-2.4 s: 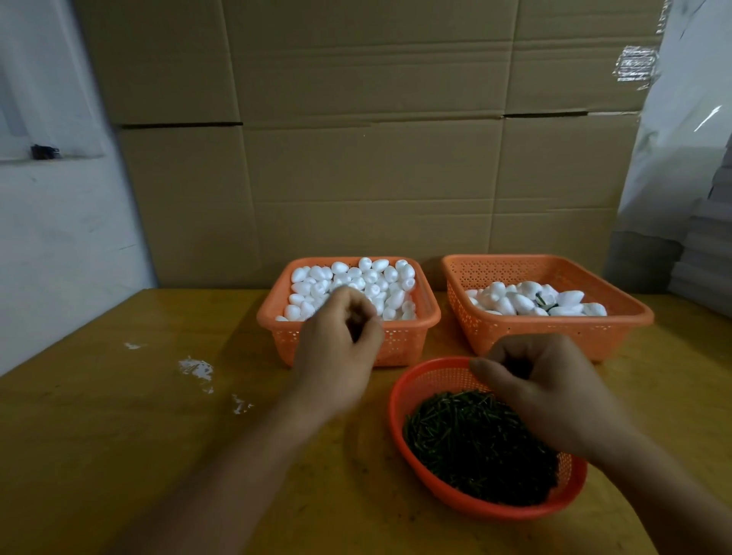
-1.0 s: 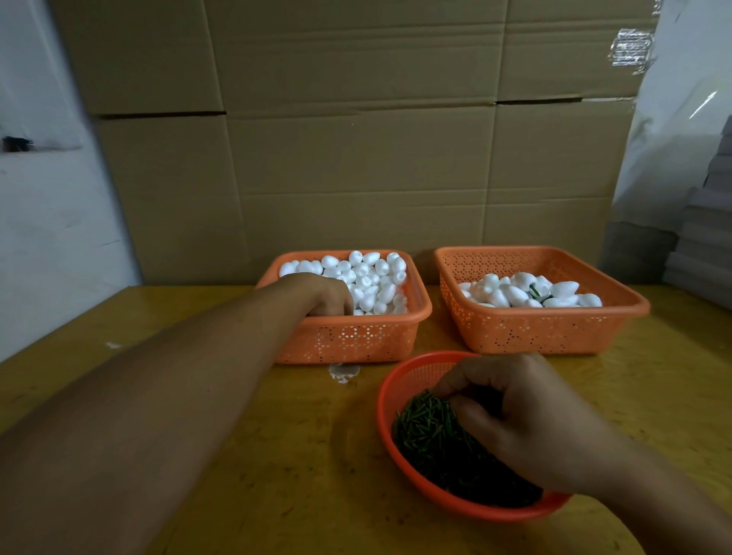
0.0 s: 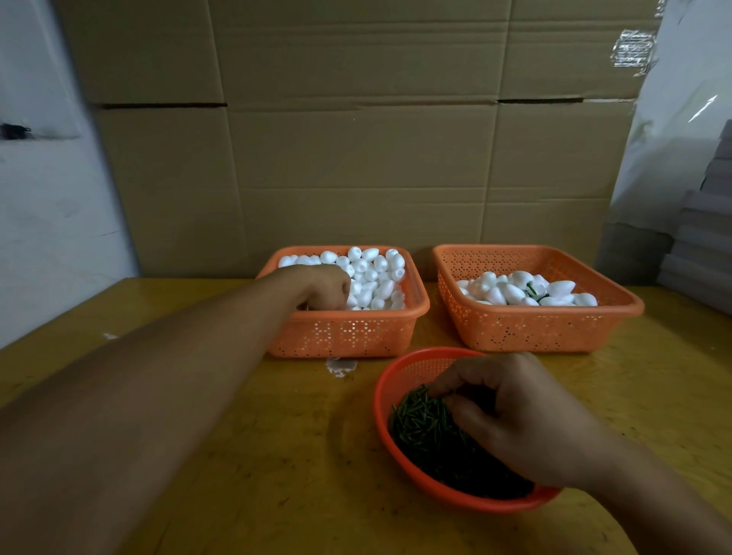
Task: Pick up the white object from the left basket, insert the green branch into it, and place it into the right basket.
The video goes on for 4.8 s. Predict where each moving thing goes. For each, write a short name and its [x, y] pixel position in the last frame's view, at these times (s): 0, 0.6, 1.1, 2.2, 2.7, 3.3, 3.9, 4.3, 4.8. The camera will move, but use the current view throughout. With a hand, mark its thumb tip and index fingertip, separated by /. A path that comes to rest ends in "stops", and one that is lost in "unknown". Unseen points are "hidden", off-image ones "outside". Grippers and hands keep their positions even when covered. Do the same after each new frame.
white foam bud: hidden [379, 265] [407, 345] [429, 349] [410, 351] [405, 346] stops
left hand: [344, 311]/[343, 304] [389, 267]/[389, 273] [406, 329]/[427, 331] [433, 357]/[450, 350] [421, 334]/[415, 335] [403, 324]/[426, 340] stops
right hand: [450, 399]/[426, 392] [447, 402]/[422, 395] [450, 407]/[425, 404] [424, 444]/[425, 435] [409, 450]/[397, 419] [435, 419]/[425, 414] [452, 407]/[423, 400] [446, 416]/[430, 405] [456, 369]/[442, 379]

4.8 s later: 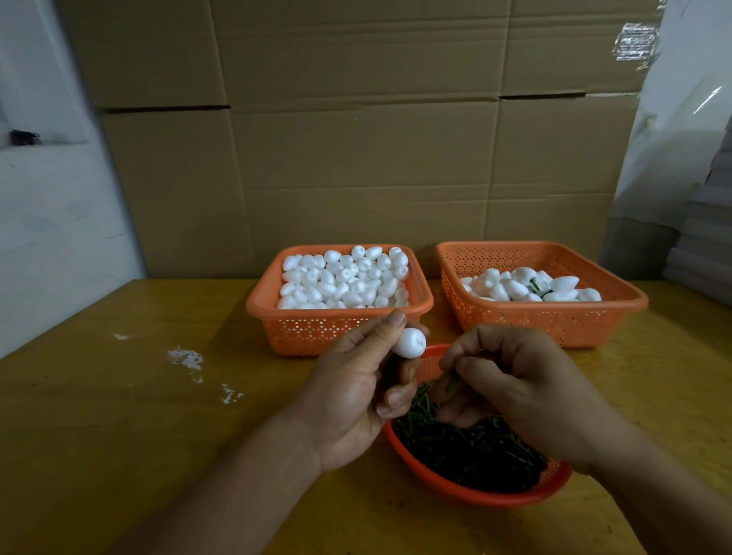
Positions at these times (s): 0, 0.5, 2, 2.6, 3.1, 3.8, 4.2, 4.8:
white foam bud: [409, 342] [414, 347] [417, 341] [413, 328] [424, 325] [541, 272] [535, 274] [541, 277]
short green stem: [451, 381] [437, 351] hidden hidden hidden hidden hidden hidden
left hand: [406, 318]/[428, 340] [412, 321]/[423, 355] [433, 332]/[431, 352] [431, 329]/[435, 353] [426, 329]/[431, 325] [416, 350]/[388, 396] [406, 351]/[394, 377] [404, 320]/[379, 382]
right hand: [461, 364]/[447, 375] [450, 371]/[448, 364] [434, 367]/[427, 360] [431, 361]/[428, 364] [435, 353]/[431, 359] [549, 273]/[564, 292] [540, 277]/[562, 289] [539, 280]/[525, 291]

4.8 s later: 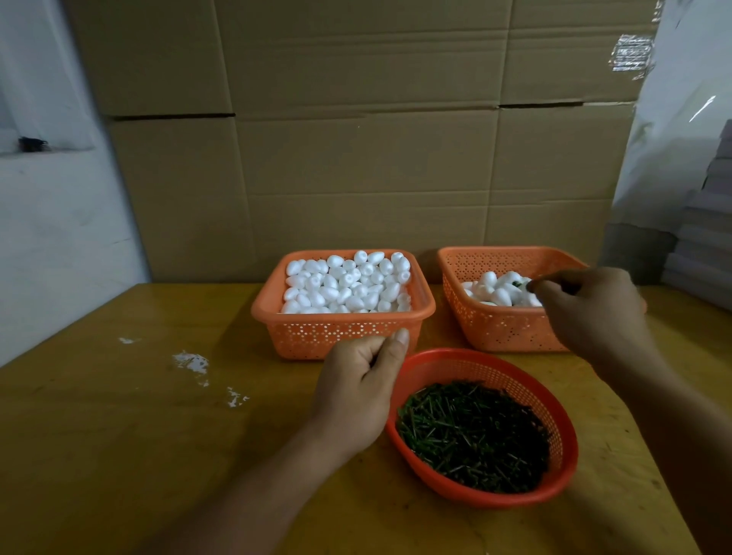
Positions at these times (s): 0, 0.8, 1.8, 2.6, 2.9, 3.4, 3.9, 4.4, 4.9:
white foam bud: hidden hidden hidden hidden [386, 268] [421, 337] [444, 373] [433, 355] [411, 345]
left hand: [408, 325]/[384, 385] [351, 294]/[357, 298] [351, 329]/[368, 324] [367, 300]/[368, 289] [386, 272]/[391, 262] [414, 335]/[431, 310] [442, 396]/[461, 359] [437, 361]/[448, 357] [412, 341]/[419, 346]
right hand: [539, 286]/[526, 296] [470, 363]/[455, 355] [465, 368]/[451, 361] [462, 370]/[450, 364] [459, 372]/[448, 366] [439, 430]/[457, 421] [451, 438]/[466, 436] [447, 433]/[445, 428] [449, 367]/[453, 369]

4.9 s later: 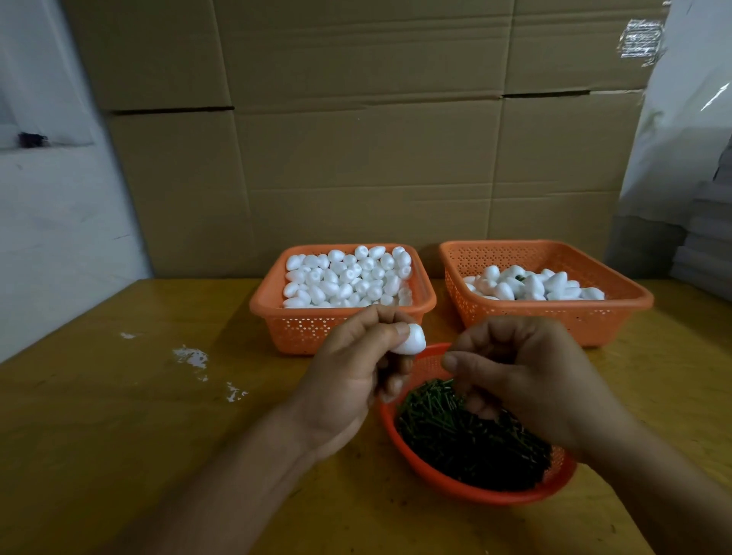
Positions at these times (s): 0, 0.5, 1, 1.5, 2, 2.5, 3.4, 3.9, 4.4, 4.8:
white foam bud: [408, 339] [413, 339] [418, 347] [416, 334] [414, 335] [409, 333] [536, 256] [533, 267] stops
left hand: [409, 335]/[416, 340] [408, 323]/[424, 344] [420, 328]/[430, 351] [423, 340]/[437, 347] [426, 331]/[435, 350] [427, 331]/[433, 350] [432, 345]/[392, 392] [440, 356]/[401, 393] [429, 353]/[399, 376] [356, 266]/[352, 287]
right hand: [448, 361]/[451, 364] [456, 361]/[441, 346] [439, 364]/[435, 363] [440, 356]/[436, 356] [432, 357]/[429, 360] [431, 359]/[424, 364] [540, 265]/[540, 283] [538, 274]/[557, 294] [560, 269]/[547, 279] [508, 334]/[480, 336]

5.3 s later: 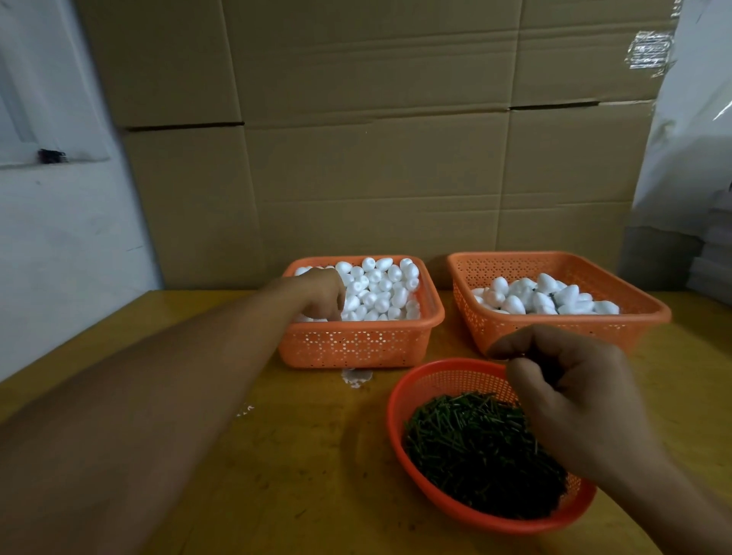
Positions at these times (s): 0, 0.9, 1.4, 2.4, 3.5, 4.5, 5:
white foam bud: hidden hidden [370, 276] [427, 351] [405, 344] [418, 366] [426, 374]
short green stem: hidden hidden hidden hidden [451, 361] [432, 377] [434, 384]
left hand: [343, 320]/[339, 313] [349, 322]/[350, 319] [363, 279]/[374, 269] [448, 361]/[445, 350] [401, 313]/[421, 361] [426, 333]/[423, 379] [438, 342]/[432, 386]
right hand: [508, 359]/[484, 364] [499, 368]/[473, 370] [498, 370]/[472, 371] [446, 459]/[463, 433] [466, 378]/[457, 359] [444, 394]/[435, 380] [437, 397]/[431, 391]

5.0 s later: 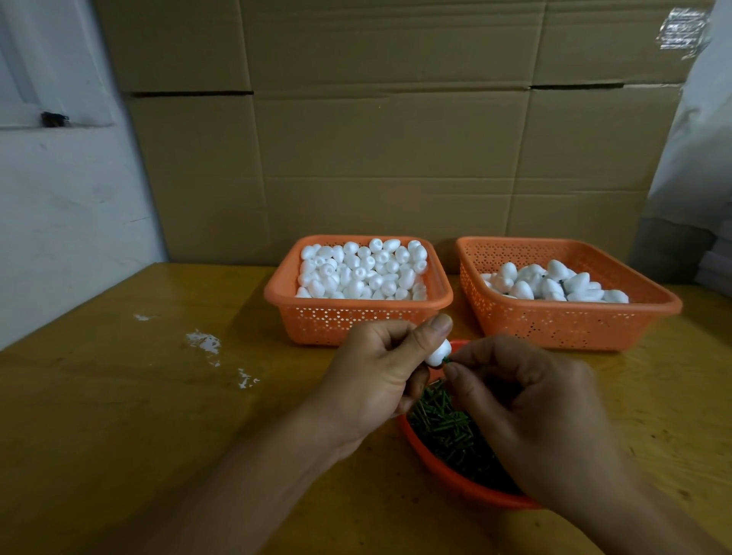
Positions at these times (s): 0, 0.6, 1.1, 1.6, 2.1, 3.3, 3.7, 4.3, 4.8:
white foam bud: [438, 351] [448, 330] [446, 327] [443, 326] [538, 256] hidden [571, 280] stops
left hand: [452, 320]/[441, 364] [455, 339]/[468, 351] [460, 328]/[463, 352] [461, 330]/[458, 354] [464, 364]/[460, 357] [454, 348]/[432, 388] [377, 279]/[381, 282] [365, 303]/[354, 289] [355, 301]/[353, 286]
right hand: [447, 375]/[442, 368] [463, 362]/[457, 362] [456, 359]/[452, 367] [462, 360]/[453, 367] [542, 271]/[538, 277] [549, 261]/[550, 273] [481, 339]/[495, 363] [454, 373]/[470, 392] [450, 375]/[464, 390]

